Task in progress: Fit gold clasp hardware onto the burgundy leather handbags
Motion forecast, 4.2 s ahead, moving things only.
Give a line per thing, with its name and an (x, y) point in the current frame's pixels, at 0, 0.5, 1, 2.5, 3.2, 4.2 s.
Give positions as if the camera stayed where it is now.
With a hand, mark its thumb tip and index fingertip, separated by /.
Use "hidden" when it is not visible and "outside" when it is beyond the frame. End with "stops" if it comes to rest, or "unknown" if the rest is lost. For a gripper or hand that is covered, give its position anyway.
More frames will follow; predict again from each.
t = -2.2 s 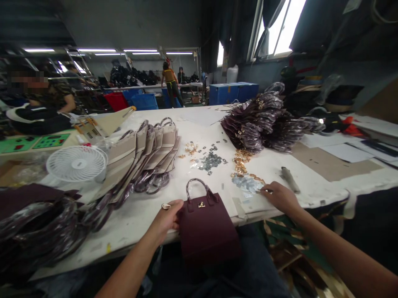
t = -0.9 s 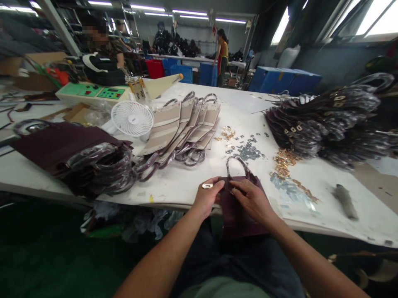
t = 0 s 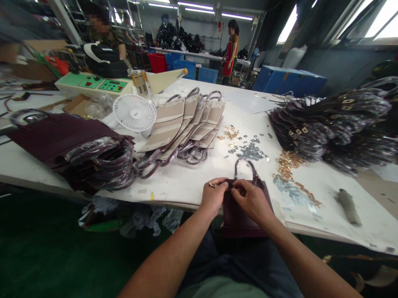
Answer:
burgundy handbag panel with handle: (245, 212) (246, 212) (248, 212) (252, 205) (257, 207) (253, 209)
gold clasp: (213, 185) (215, 186) (214, 186) (295, 197) (262, 189) (266, 188)
left hand: (228, 184)/(229, 179) (227, 185)/(230, 181) (230, 182)/(229, 179) (262, 182)/(263, 182) (294, 185)/(281, 181) (262, 188)/(254, 188)
right hand: (234, 189)/(233, 187) (233, 189)/(230, 191) (235, 188)/(232, 187) (301, 199)/(295, 201) (266, 193)/(263, 193) (271, 191)/(267, 190)

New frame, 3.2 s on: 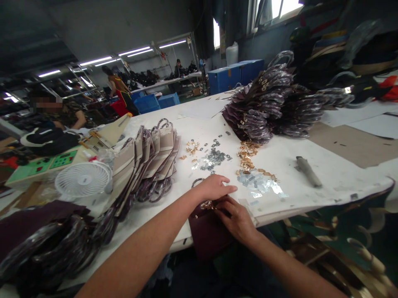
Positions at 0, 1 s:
gold clasp: (213, 207) (224, 200)
left hand: (237, 189)/(233, 187) (220, 202)/(215, 204)
right hand: (218, 209)/(215, 211) (228, 201)/(225, 200)

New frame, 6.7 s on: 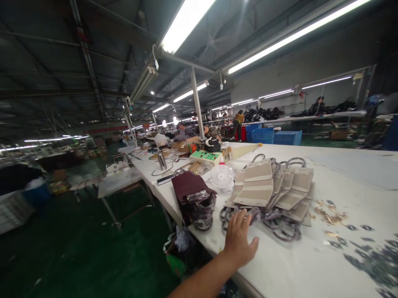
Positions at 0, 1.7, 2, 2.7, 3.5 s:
stack of burgundy bag panels with beige backing: (193, 197) (196, 197) (195, 201) (187, 191) (184, 205)
left hand: (257, 241)/(252, 215) (209, 232)/(218, 207) (209, 236)/(219, 210) (199, 213)/(204, 190) (204, 243)/(205, 217)

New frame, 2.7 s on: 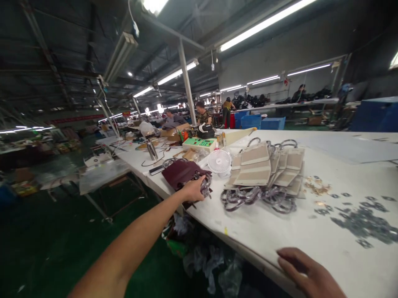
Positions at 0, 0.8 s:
stack of burgundy bag panels with beige backing: (187, 178) (186, 192)
left hand: (201, 198)/(204, 175) (212, 226)/(210, 201)
right hand: (266, 251)/(263, 249) (207, 201)/(204, 203)

